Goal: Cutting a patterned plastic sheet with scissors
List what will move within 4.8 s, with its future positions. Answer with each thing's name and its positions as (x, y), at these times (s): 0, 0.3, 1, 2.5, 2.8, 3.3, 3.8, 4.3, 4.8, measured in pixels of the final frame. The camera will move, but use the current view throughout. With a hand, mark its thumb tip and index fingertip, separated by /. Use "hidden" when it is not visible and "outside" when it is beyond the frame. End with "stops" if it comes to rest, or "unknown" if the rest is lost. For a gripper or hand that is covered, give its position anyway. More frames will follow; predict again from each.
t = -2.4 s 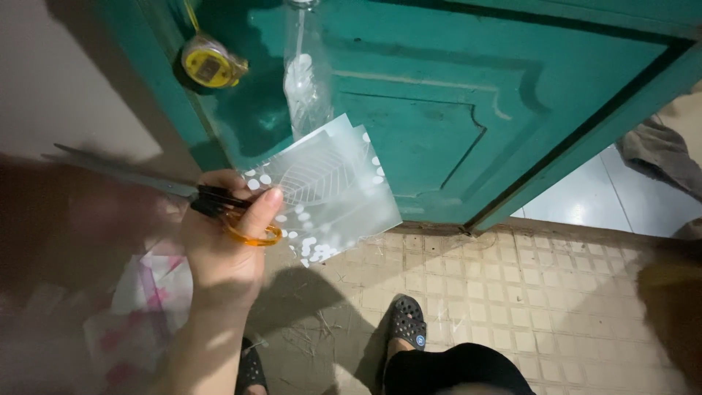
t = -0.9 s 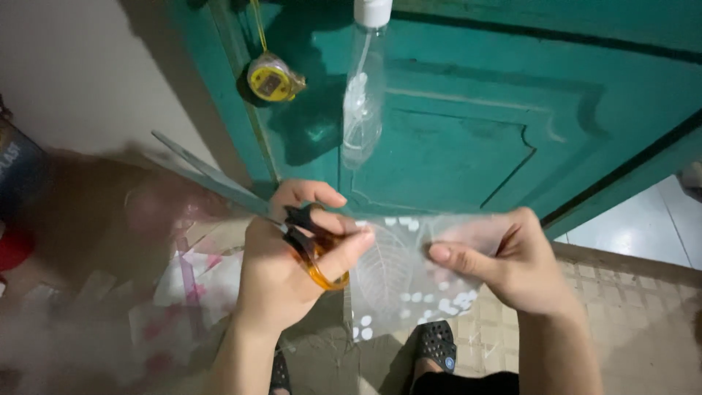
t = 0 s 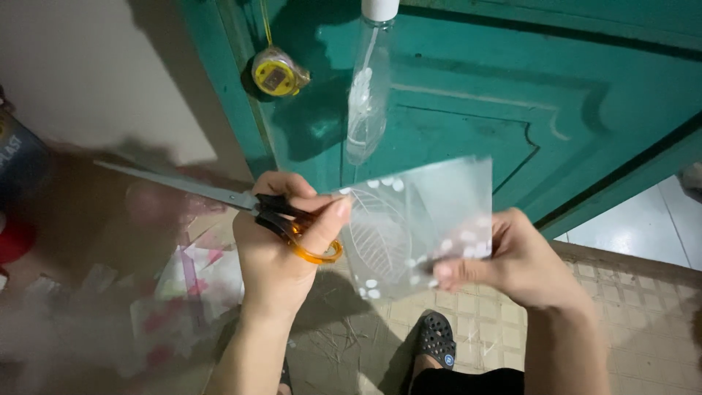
orange and black handled scissors: (244, 201) (259, 225) (270, 230) (280, 204) (319, 211) (323, 209) (322, 211) (331, 205) (401, 237)
translucent leaf-patterned plastic sheet: (419, 227) (430, 186) (451, 190) (440, 179) (446, 240) (459, 236) (473, 203) (501, 186) (529, 177)
left hand: (340, 204)/(321, 206) (347, 204)/(321, 212) (361, 210)/(333, 217) (372, 211)/(335, 187) (390, 248)/(373, 235) (393, 238)/(371, 209) (392, 231)/(368, 213) (385, 228)/(364, 212) (423, 285)/(396, 254)
right hand: (444, 276)/(437, 264) (454, 196)/(444, 175) (502, 216)/(458, 168) (565, 194)/(464, 157) (486, 240)/(455, 208) (463, 236)/(463, 230) (489, 216)/(481, 189) (493, 206)/(505, 188) (517, 197)/(532, 202)

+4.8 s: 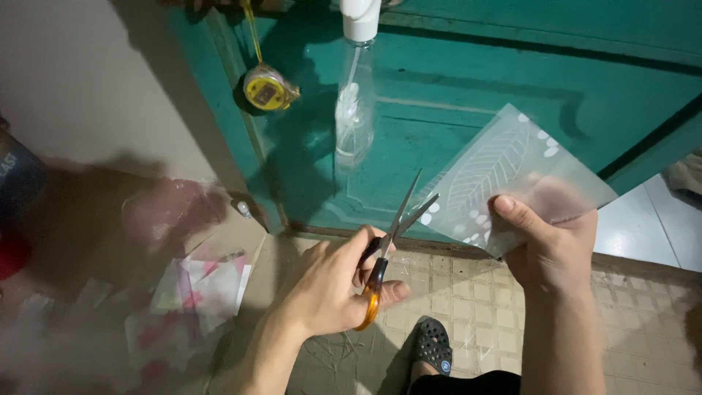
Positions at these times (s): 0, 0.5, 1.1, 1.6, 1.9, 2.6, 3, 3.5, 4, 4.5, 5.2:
orange and black handled scissors: (387, 244) (381, 244) (371, 228) (317, 226) (314, 228) (309, 222) (378, 243) (382, 247) stops
translucent leaf-patterned plastic sheet: (507, 183) (507, 183) (492, 187) (466, 203) (466, 203) (475, 201) (495, 193) (496, 196) (496, 197) (496, 197) (481, 199)
left hand: (409, 289)/(384, 260) (399, 295)/(378, 267) (397, 284)/(385, 245) (384, 232)/(366, 223) (380, 232)/(361, 227) (368, 226)/(353, 222) (402, 284)/(378, 263) (402, 286)/(381, 269) stops
right hand: (496, 202)/(511, 207) (496, 203)/(508, 200) (482, 202)/(491, 207) (456, 216)/(457, 229) (457, 217)/(459, 225) (474, 210)/(475, 207) (490, 203)/(500, 223) (491, 207)/(497, 210) (489, 207)/(489, 211) (489, 209)/(489, 210) (473, 210)/(467, 226)

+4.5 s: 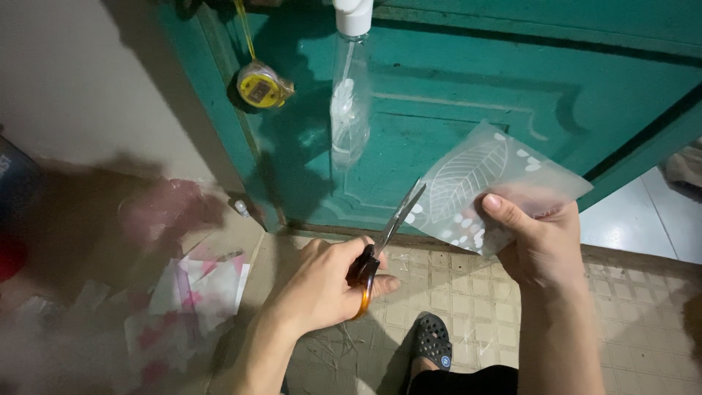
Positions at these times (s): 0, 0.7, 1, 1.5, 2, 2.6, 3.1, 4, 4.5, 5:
orange and black handled scissors: (380, 246) (378, 244) (378, 241) (378, 240) (377, 237) (375, 237) (373, 235) (373, 233) (371, 235) (361, 228)
translucent leaf-patterned plastic sheet: (494, 191) (479, 193) (469, 196) (464, 199) (458, 203) (451, 207) (448, 208) (443, 209) (440, 215) (440, 214)
left hand: (398, 285)/(378, 270) (398, 280)/(379, 271) (398, 279)/(379, 264) (399, 279)/(380, 263) (400, 270)/(384, 266) (402, 274)/(381, 258) (400, 266)/(380, 259) (396, 263)/(372, 256) (399, 262)/(378, 249) (392, 252)/(367, 250)
right hand: (487, 203)/(487, 205) (471, 205)/(465, 221) (462, 208)/(466, 232) (455, 210)/(467, 238) (450, 212)/(454, 227) (444, 215)/(459, 241) (464, 204)/(468, 231) (463, 195)/(451, 213) (451, 200)/(441, 224) (453, 197)/(448, 224)

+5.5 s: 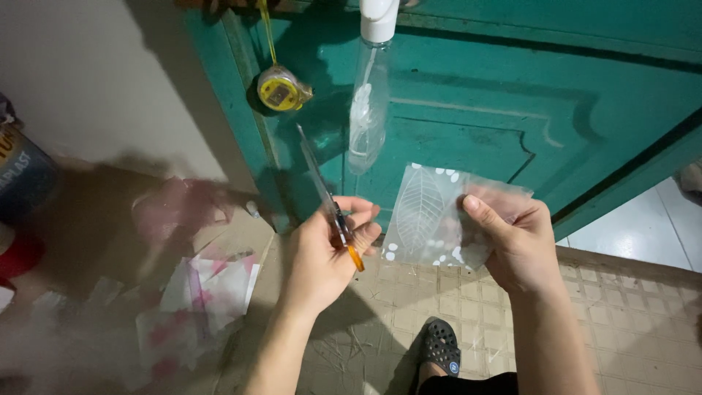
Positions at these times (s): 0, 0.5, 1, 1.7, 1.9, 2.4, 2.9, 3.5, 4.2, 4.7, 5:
orange and black handled scissors: (335, 212) (337, 216) (300, 207) (326, 215) (335, 214) (332, 212) (279, 199) (286, 210) (241, 200) (266, 205) (242, 202)
translucent leaf-patterned plastic sheet: (452, 217) (438, 230) (396, 215) (391, 216) (412, 223) (474, 172) (445, 214) (403, 260) (391, 229) (383, 225) (390, 218)
left hand: (381, 223)/(370, 208) (385, 239)/(369, 215) (365, 220)/(331, 211) (386, 244)/(350, 225) (391, 258)/(359, 235) (377, 229)/(360, 220) (327, 209)/(319, 197) (348, 219)/(331, 201) (317, 208)/(293, 188) (325, 223)/(306, 203) (309, 218)/(292, 203)
right hand: (467, 204)/(466, 207) (428, 231)/(436, 210) (416, 291)/(451, 157) (413, 262)/(413, 193) (426, 233)/(413, 238) (497, 179)/(473, 188) (432, 223)/(441, 227) (403, 281)/(406, 265) (444, 255)/(436, 252) (444, 243)/(440, 215) (458, 222)/(463, 211)

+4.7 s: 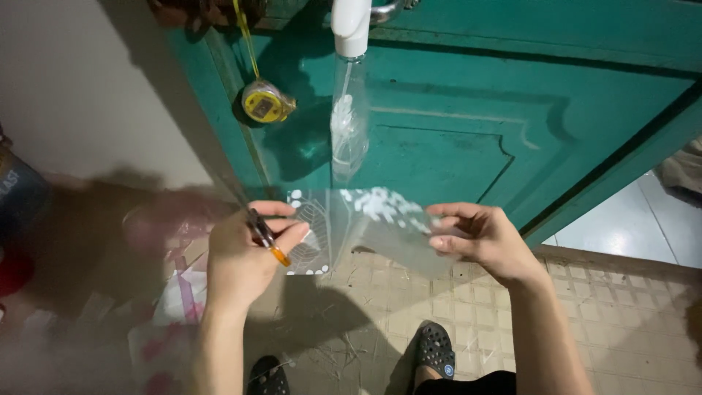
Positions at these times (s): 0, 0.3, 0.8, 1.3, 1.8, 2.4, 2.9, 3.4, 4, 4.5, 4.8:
orange and black handled scissors: (251, 215) (227, 213) (241, 216) (252, 214) (243, 221) (262, 231) (299, 236) (348, 250) (357, 240) (376, 255) (378, 256)
translucent leaf-patterned plastic sheet: (367, 230) (374, 223) (392, 217) (401, 234) (382, 215) (398, 216) (398, 229) (454, 193) (470, 190) stops
left hand: (310, 230)/(291, 212) (294, 226)/(277, 212) (300, 229)/(285, 211) (302, 224)/(290, 194) (308, 218)/(296, 206) (330, 222)/(317, 216) (354, 234)/(348, 231) (377, 262)/(375, 252) (378, 268)/(367, 247) (388, 293)/(374, 267) (389, 297)/(376, 266)
right hand: (427, 246)/(423, 218) (440, 225)/(445, 214) (468, 192)/(478, 189) (470, 203)/(479, 197) (478, 199)/(441, 182) (463, 183)/(407, 210) (420, 220)/(435, 176) (454, 215)/(469, 171) (475, 198)/(506, 154) (486, 195)/(522, 151) (484, 196)/(521, 151)

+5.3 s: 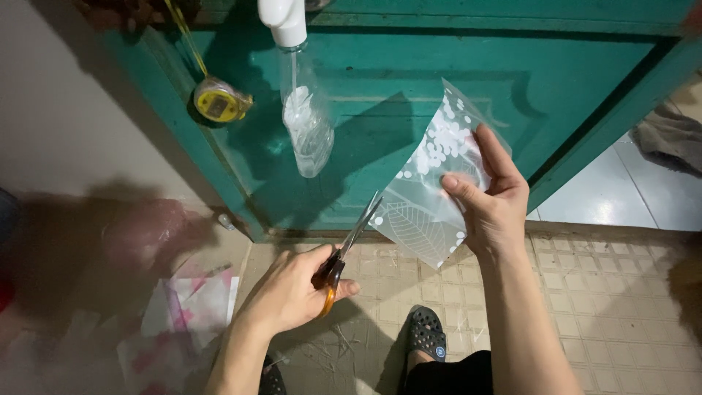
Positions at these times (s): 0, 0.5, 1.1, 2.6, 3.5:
translucent leaf-patterned plastic sheet: (439, 178) (439, 178) (439, 176) (424, 183) (414, 183)
left hand: (358, 286)/(339, 274) (358, 286)/(324, 280) (359, 286)/(317, 285) (364, 281)/(331, 284) (364, 273)/(347, 261)
right hand: (446, 183)/(479, 132) (445, 183)/(479, 132) (442, 185)/(476, 133) (426, 187)/(464, 136) (412, 191)/(450, 139)

